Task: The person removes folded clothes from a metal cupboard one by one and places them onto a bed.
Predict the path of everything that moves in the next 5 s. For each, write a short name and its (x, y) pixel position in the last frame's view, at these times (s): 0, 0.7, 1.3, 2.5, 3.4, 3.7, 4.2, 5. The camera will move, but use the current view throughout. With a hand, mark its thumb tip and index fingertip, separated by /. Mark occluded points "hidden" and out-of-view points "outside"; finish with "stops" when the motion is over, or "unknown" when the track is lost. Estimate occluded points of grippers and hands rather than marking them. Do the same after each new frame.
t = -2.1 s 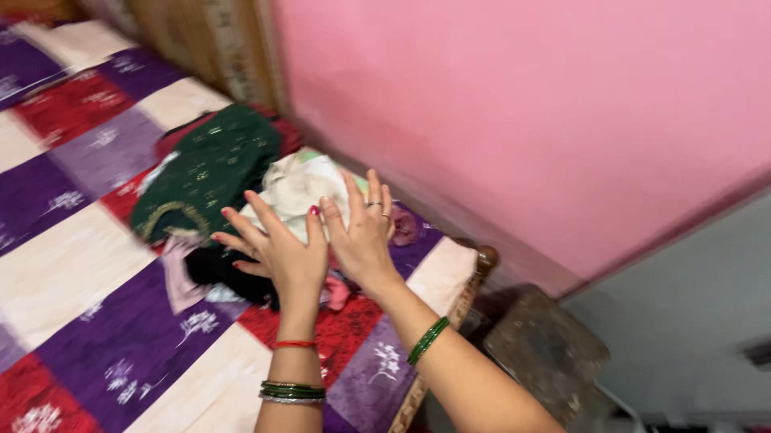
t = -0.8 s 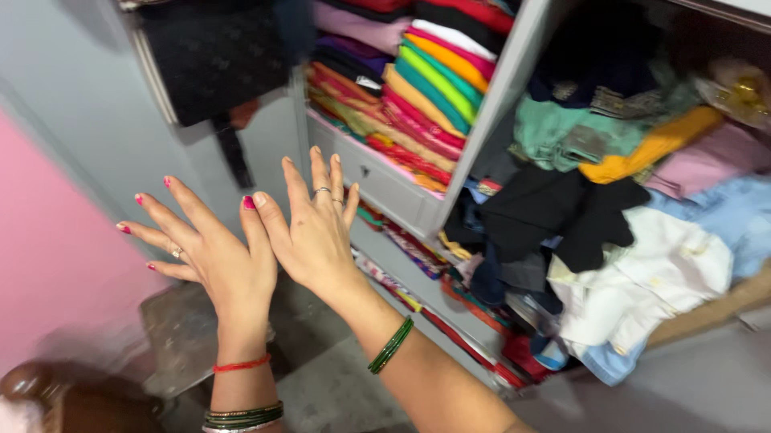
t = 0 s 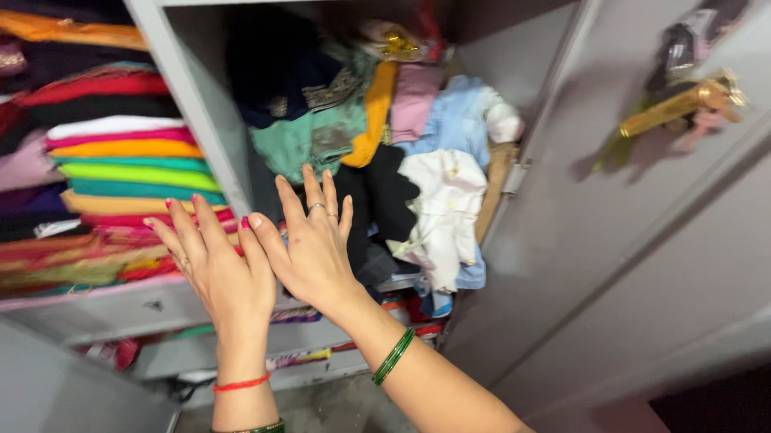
navy blue garment with embroidered trim: (283, 70) (283, 70) (283, 70) (288, 103) (273, 172) (231, 193) (1, 317) outside
left hand: (247, 226)/(196, 196) (359, 147)/(331, 122) (302, 153)/(271, 131) (278, 153)/(278, 136) (228, 168)/(260, 158) (189, 198)/(223, 185) outside unknown
right hand: (255, 222)/(283, 178) (363, 145)/(389, 121) (328, 134)/(352, 109) (300, 134)/(297, 131) (293, 146)/(284, 139) (239, 160)/(252, 128) outside outside

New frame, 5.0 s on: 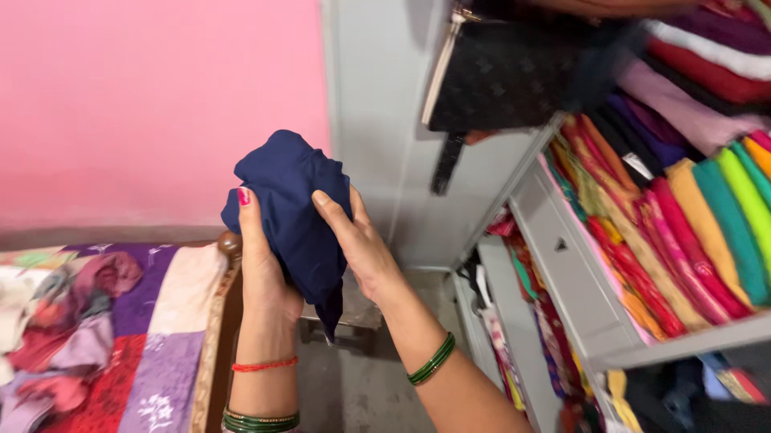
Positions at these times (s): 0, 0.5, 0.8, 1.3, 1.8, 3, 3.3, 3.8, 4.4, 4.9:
navy blue garment with embroidered trim: (293, 216) (2, 238) outside outside outside (8, 337) (8, 337) hidden hidden hidden
left hand: (240, 193)/(292, 179) outside/(26, 211) outside outside outside (74, 218)/outside (219, 222)/(149, 183) (433, 280)/(410, 216) (625, 342)/(632, 275) outside
right hand: (320, 197)/(327, 176) (27, 216)/(56, 199) outside outside outside (71, 219)/(120, 193) (216, 225)/(265, 195) (442, 285)/(477, 257) (639, 350)/(688, 343) outside

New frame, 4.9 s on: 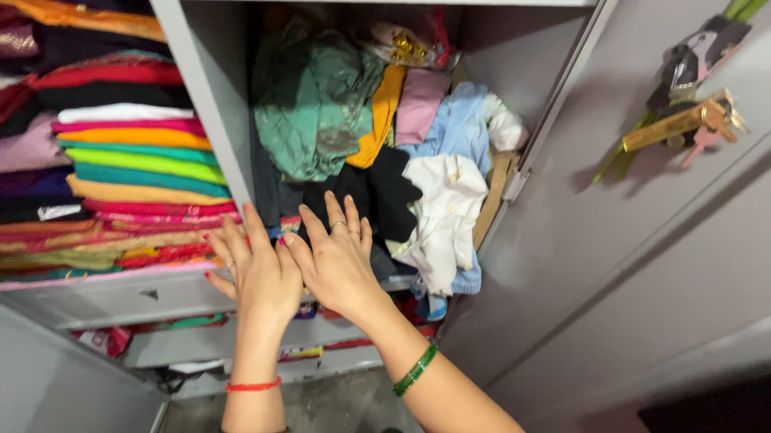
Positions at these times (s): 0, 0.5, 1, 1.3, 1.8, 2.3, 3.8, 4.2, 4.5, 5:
mint green patterned garment: (316, 106) (316, 106) (316, 106) (299, 100) (306, 114) (297, 141) (176, 330) outside hidden hidden
left hand: (284, 244)/(245, 208) (344, 194)/(314, 164) (318, 170)/(276, 153) (302, 156)/(252, 149) (299, 161)/(262, 149) (297, 197)/(269, 168) (155, 340)/(111, 302) unknown
right hand: (289, 239)/(305, 205) (347, 182)/(364, 153) (308, 141)/(346, 106) (312, 135)/(326, 117) (322, 180)/(312, 176) (307, 98)/(339, 44) (140, 307)/(139, 292) outside unknown

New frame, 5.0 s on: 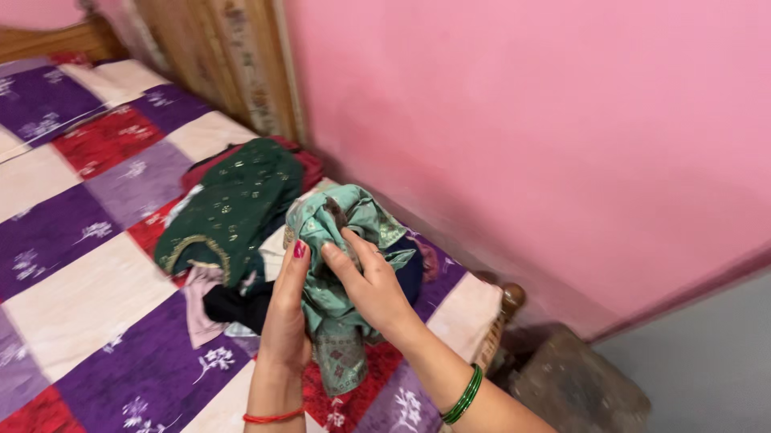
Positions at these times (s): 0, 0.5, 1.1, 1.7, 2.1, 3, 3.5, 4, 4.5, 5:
mint green patterned garment: (341, 271) (298, 224) (303, 218) stops
left hand: (297, 248)/(320, 222) (248, 243)/(247, 240) (307, 234)/(259, 227) (511, 241)/(468, 188) outside unknown
right hand: (330, 251)/(345, 230) (279, 244)/(292, 212) (331, 225)/(347, 208) (524, 243)/(557, 213) outside unknown

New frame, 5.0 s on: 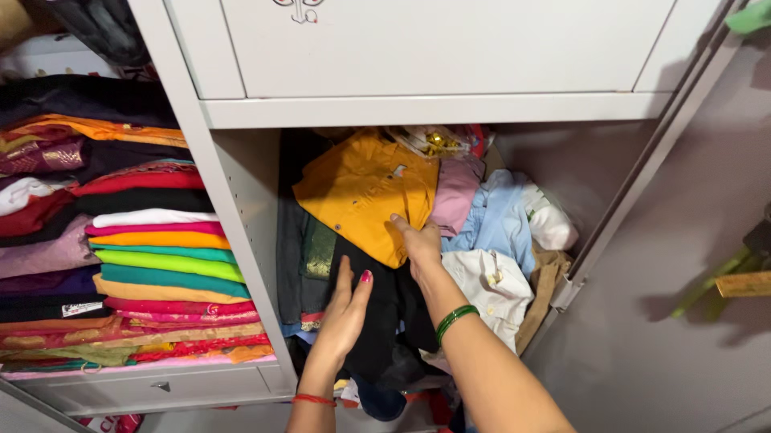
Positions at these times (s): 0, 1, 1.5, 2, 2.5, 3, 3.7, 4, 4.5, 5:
mustard yellow folded garment: (367, 195) (392, 263) (347, 358) outside hidden hidden hidden hidden hidden hidden
left hand: (367, 273)/(343, 258) (381, 280)/(350, 249) (340, 382)/(311, 332) outside unknown
right hand: (396, 217)/(401, 213) (423, 259)/(411, 250) (353, 357)/(337, 320) outside unknown

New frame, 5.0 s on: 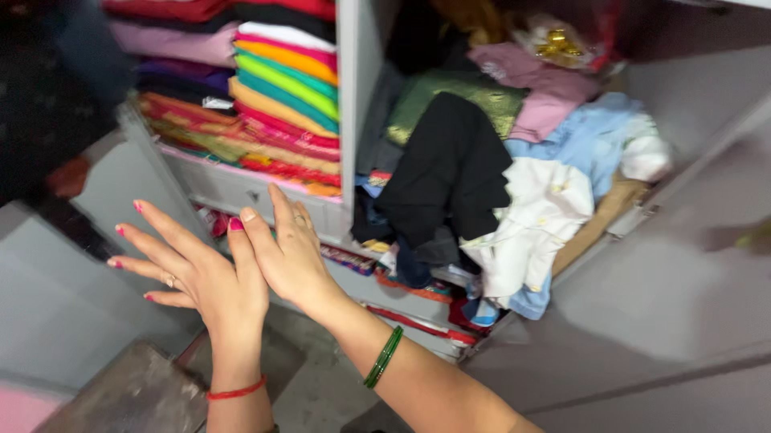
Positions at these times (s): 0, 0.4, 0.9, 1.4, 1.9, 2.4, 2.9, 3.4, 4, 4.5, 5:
black garment: (446, 168) (446, 168) (446, 168) (445, 159) (440, 160) (413, 179) (315, 247) (55, 408) outside outside outside
left hand: (242, 224)/(139, 207) (371, 174)/(312, 138) (442, 153)/(426, 137) (429, 148)/(407, 139) (423, 137)/(398, 143) (403, 154)/(406, 140) (315, 222)/(317, 201) outside outside unknown
right hand: (247, 214)/(276, 183) (382, 166)/(396, 154) (451, 151)/(472, 144) (453, 164)/(509, 154) (437, 149)/(457, 129) (446, 150)/(468, 149) (368, 168)/(325, 182) outside unknown

